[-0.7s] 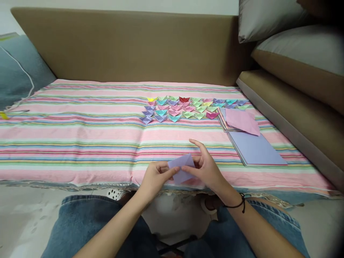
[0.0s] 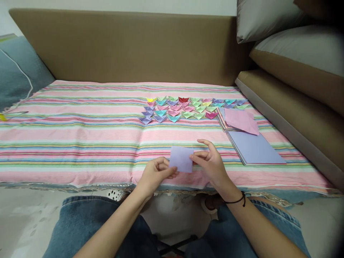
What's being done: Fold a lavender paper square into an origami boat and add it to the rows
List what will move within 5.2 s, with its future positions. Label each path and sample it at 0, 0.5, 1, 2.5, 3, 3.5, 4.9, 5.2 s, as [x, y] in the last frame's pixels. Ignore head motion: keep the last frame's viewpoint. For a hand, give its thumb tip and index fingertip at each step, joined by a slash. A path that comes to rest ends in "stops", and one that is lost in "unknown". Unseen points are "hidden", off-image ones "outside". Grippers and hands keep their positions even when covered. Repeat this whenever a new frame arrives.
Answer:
folded lavender paper: [181, 159] [174, 168] [181, 167] [182, 167] [182, 167] [182, 168] [181, 165] [181, 165]
left hand: [180, 168]/[174, 169] [174, 161]/[163, 156] [174, 168]/[179, 168] [175, 180]/[183, 167] [175, 178]/[184, 167] [177, 175]/[182, 170] [166, 165]/[168, 163] [176, 167]/[176, 157]
right hand: [190, 155]/[197, 142] [181, 166]/[185, 150] [184, 157]/[181, 157] unknown

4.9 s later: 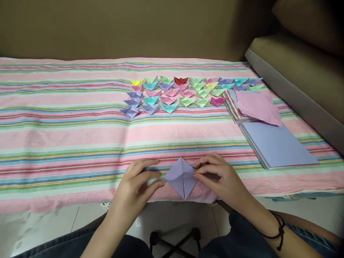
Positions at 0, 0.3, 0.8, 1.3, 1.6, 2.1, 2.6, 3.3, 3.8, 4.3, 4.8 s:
left hand: [161, 180]/[164, 177] [176, 183]/[176, 167] [181, 180]/[188, 169] [189, 185]/[186, 167] [189, 184]/[186, 166] [197, 189]/[189, 166] [201, 193]/[192, 168] [197, 192]/[195, 174] [196, 193]/[196, 172] stops
right hand: [197, 173]/[195, 177] [196, 173]/[194, 178] [191, 167]/[194, 175] [192, 164]/[196, 172] [193, 164]/[197, 172] [197, 163]/[202, 164] [199, 166]/[201, 163] [203, 168]/[201, 163] [197, 166]/[192, 165] stops

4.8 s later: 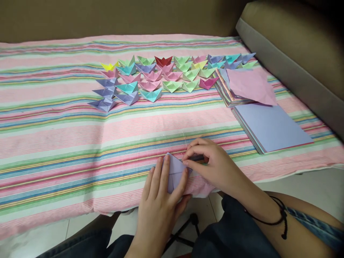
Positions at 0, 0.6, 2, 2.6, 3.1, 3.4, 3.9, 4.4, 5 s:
left hand: [187, 190]/[187, 168] [188, 193]/[188, 168] [183, 199]/[189, 170] [180, 200]/[188, 171] [175, 200]/[180, 174] [175, 200]/[177, 173] [157, 201]/[161, 177] [152, 213]/[146, 185] [181, 206]/[173, 179]
right hand: [186, 160]/[182, 162] [180, 158]/[182, 164] [180, 160]/[165, 158] [179, 166]/[167, 160] [178, 167]/[167, 162] [178, 167]/[167, 161] [179, 167]/[167, 162] [178, 168]/[167, 162] [175, 169]/[168, 160]

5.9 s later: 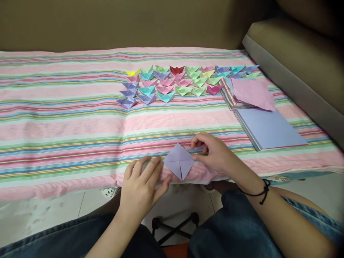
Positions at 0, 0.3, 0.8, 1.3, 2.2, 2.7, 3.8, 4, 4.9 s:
left hand: [167, 175]/[167, 163] [165, 171]/[166, 165] [171, 162]/[166, 156] [180, 164]/[169, 145] [179, 163]/[160, 146] [171, 160]/[152, 143] [164, 158]/[148, 144] [165, 158]/[152, 146] [163, 156]/[154, 140]
right hand: [196, 156]/[193, 150] [201, 155]/[191, 149] [188, 158]/[186, 151] [184, 163]/[185, 142] [184, 161]/[189, 140] [188, 157]/[195, 137] [194, 151]/[195, 134] [195, 151]/[199, 137] [181, 160]/[176, 151]

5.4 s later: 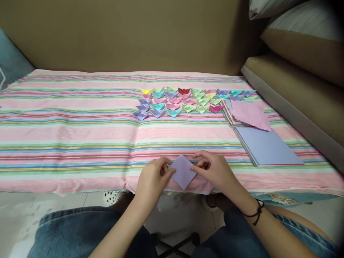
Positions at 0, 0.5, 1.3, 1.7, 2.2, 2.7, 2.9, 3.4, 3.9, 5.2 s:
left hand: [173, 170]/[173, 168] [177, 178]/[184, 171] [178, 175]/[180, 172] [174, 168]/[174, 169] [180, 184]/[185, 175] [200, 201]/[188, 170] [201, 201]/[187, 170] [202, 199]/[188, 168] [201, 199]/[187, 168] [199, 194]/[190, 168]
right hand: [191, 167]/[191, 160] [193, 169]/[184, 164] [194, 172]/[189, 170] [191, 167]/[191, 171] [191, 165]/[191, 169] [190, 164]/[192, 167] [190, 163]/[193, 165] [191, 161]/[193, 164] [194, 158]/[194, 159] [192, 165]/[190, 163]

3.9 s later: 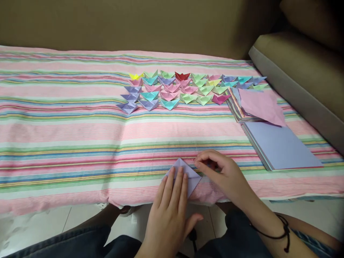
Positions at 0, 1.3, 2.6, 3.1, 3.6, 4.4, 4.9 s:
left hand: [204, 215]/[187, 176] [201, 209]/[191, 176] [205, 212]/[195, 178] [203, 211]/[194, 177] [201, 208]/[191, 177] [196, 210]/[189, 180] [172, 205]/[167, 181]
right hand: [196, 164]/[195, 166] [193, 171]/[191, 171] [205, 171]/[194, 164] [197, 170]/[188, 161] [192, 167]/[182, 167] [191, 170]/[181, 167] [191, 171]/[180, 168]

